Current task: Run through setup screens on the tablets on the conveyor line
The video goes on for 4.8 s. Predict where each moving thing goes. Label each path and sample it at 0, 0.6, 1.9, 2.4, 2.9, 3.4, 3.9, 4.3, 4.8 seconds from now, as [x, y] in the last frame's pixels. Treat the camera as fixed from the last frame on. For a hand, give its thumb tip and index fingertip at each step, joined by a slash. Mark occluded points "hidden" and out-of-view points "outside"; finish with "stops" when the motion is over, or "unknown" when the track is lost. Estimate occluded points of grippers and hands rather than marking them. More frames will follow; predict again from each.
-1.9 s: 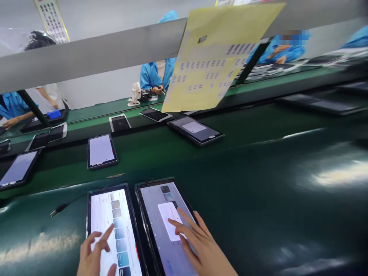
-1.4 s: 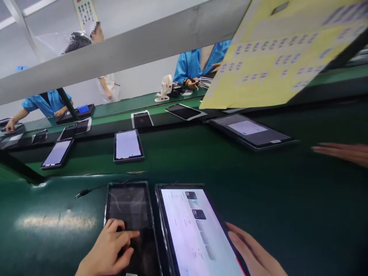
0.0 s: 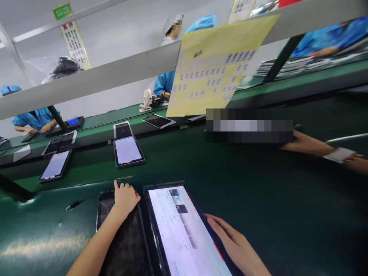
left hand: [137, 193]/[132, 192] [136, 193]/[133, 192] [135, 244]/[130, 210] [134, 238]/[133, 210] [132, 231]/[132, 208] [136, 191]/[135, 185] stops

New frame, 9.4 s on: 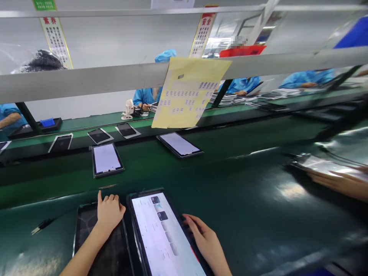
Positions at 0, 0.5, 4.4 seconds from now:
left hand: [118, 203]/[119, 202] [119, 203]/[118, 203] [150, 147]/[144, 138]
right hand: [188, 219]/[183, 217] [188, 220]/[183, 218] [165, 127]/[158, 136]

